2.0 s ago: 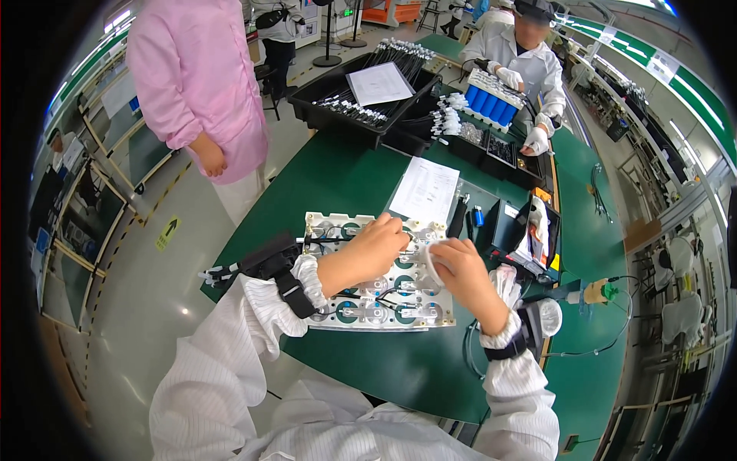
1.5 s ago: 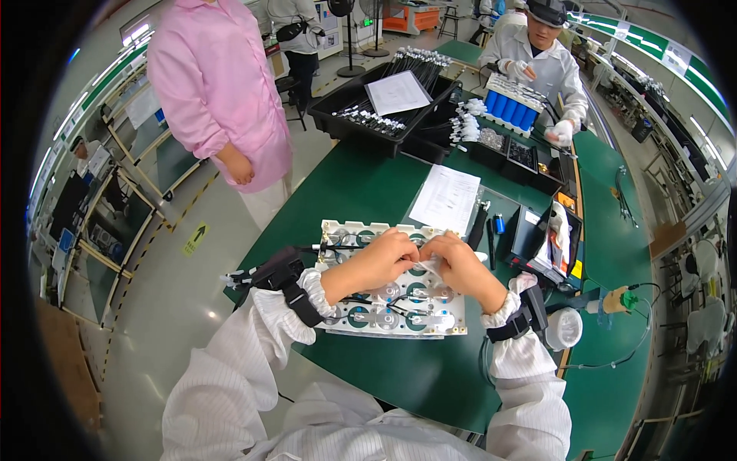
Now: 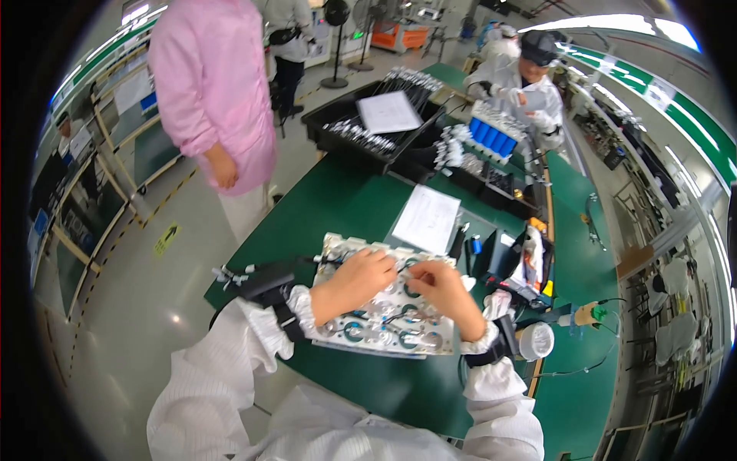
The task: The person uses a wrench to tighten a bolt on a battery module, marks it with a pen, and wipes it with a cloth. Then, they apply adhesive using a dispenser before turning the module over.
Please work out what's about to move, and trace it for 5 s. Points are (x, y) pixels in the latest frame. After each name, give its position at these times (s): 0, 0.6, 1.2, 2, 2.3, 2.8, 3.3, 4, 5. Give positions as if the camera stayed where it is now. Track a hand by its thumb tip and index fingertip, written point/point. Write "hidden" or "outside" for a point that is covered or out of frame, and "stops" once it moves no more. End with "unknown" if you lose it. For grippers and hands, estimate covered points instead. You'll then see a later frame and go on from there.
white cloth glove: (466, 282) (466, 282) (466, 282) (440, 305) stops
left hand: (381, 284)/(385, 278) (375, 298)/(384, 290) (371, 294)/(386, 279) (397, 331)/(398, 322) (399, 319)/(399, 313) (347, 292)/(345, 286) (302, 314)/(299, 315) (303, 311)/(297, 313) (303, 312)/(298, 308)
right hand: (411, 286)/(412, 273) (409, 273)/(408, 265) (414, 295)/(415, 281) (459, 315)/(458, 313) (422, 328)/(425, 319) (423, 324)/(436, 319) (426, 325)/(449, 316) (423, 320)/(445, 314) (426, 322)/(442, 314)

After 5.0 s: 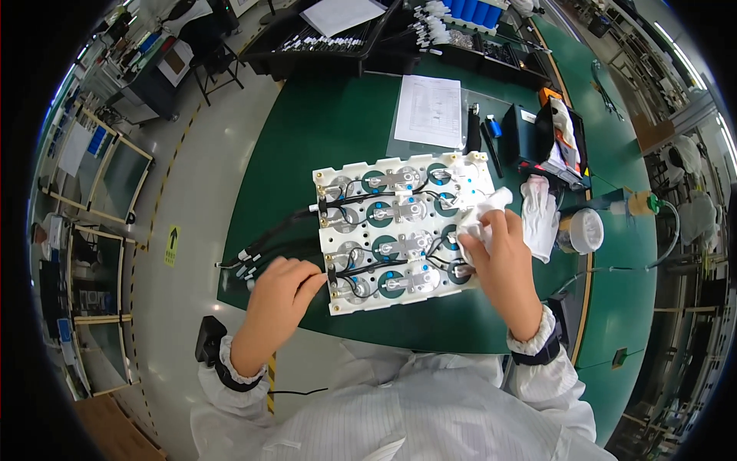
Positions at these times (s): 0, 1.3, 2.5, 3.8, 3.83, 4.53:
white cloth glove: (483, 218) (531, 208) (483, 235) (548, 230) (556, 227) (537, 227)
left hand: (322, 279)/(316, 275) (411, 268)/(409, 254) (419, 282)/(426, 260) (420, 308)/(420, 265) (419, 311)/(416, 266) (361, 333)/(358, 314)
right hand: (470, 240)/(486, 225) (561, 207)/(556, 201) (463, 291)/(467, 272) (576, 208)/(575, 202) (588, 197)/(589, 194) (625, 200)/(626, 195)

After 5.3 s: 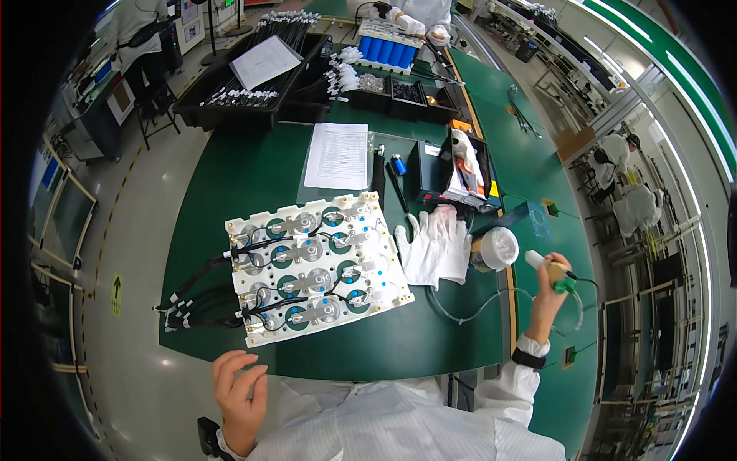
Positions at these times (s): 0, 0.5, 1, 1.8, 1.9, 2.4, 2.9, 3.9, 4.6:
adhesive dispenser syringe with green cap: (554, 273) (555, 283) (547, 277) (377, 271) (370, 270) (365, 273) (364, 276) (422, 254) (433, 267)
left hand: (263, 380)/(261, 372) (274, 388)/(275, 384) (299, 390)/(299, 385) (318, 402)/(310, 395) stops
right hand: (543, 267)/(553, 256) (540, 277)/(550, 267) (536, 269)/(545, 260) (361, 265)/(365, 251) (357, 261)/(359, 249) (355, 266)/(355, 252) (355, 266)/(354, 254) (398, 252)/(413, 235) (403, 264)/(420, 242)

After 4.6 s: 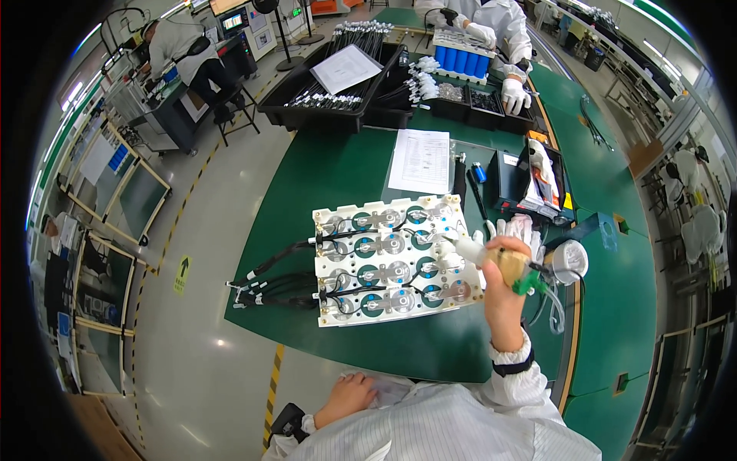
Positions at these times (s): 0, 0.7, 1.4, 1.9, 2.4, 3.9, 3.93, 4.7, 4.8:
battery module with white frame and blue cells: (394, 259) (394, 259) (394, 259) (395, 257) (390, 257) (407, 300) stops
adhesive dispenser syringe with green cap: (508, 266) (479, 321) (526, 310) (511, 296) (511, 292) (539, 264) (539, 264) (544, 276) (541, 274)
left hand: (373, 395)/(371, 384) (375, 396)/(374, 384) (330, 197)/(315, 177) (401, 207)/(379, 212) (396, 209)/(375, 215) (402, 300)/(399, 282) (402, 301)/(399, 283) (404, 313)/(401, 289) (402, 314)/(399, 290)
right hand: (480, 263)/(498, 243) (443, 322)/(465, 306) (484, 315)/(512, 293) (491, 299)/(502, 277) (492, 294)/(500, 276) (540, 270)/(521, 246) (541, 271)/(522, 247) (543, 290)/(530, 259) (530, 289)/(521, 256)

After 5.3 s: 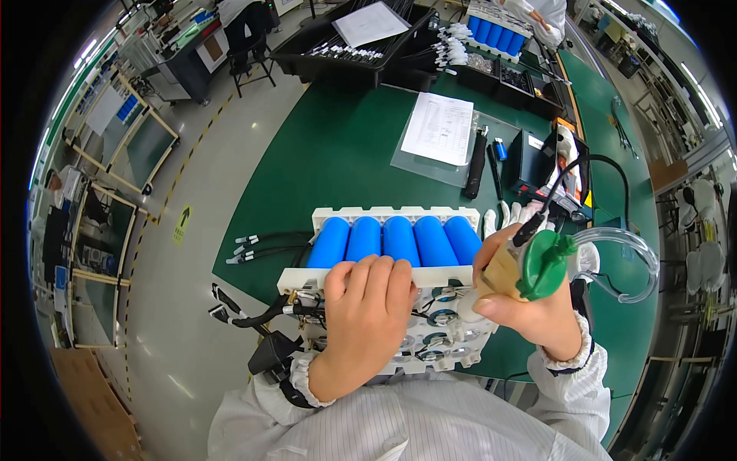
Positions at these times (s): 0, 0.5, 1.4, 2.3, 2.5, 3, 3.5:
adhesive dispenser syringe with green cap: (512, 274) (494, 272) (541, 344) (531, 340) (531, 335) (485, 326) (484, 323)
left hand: (409, 291)/(403, 268) (406, 292)/(409, 270) (411, 280)/(410, 255) (415, 266)/(406, 257) stops
right hand: (463, 309)/(502, 282) (447, 312)/(485, 281) (535, 369)/(539, 319) (529, 357)/(530, 316) (527, 346)/(528, 307) (442, 350)/(466, 315) (442, 348)/(466, 306)

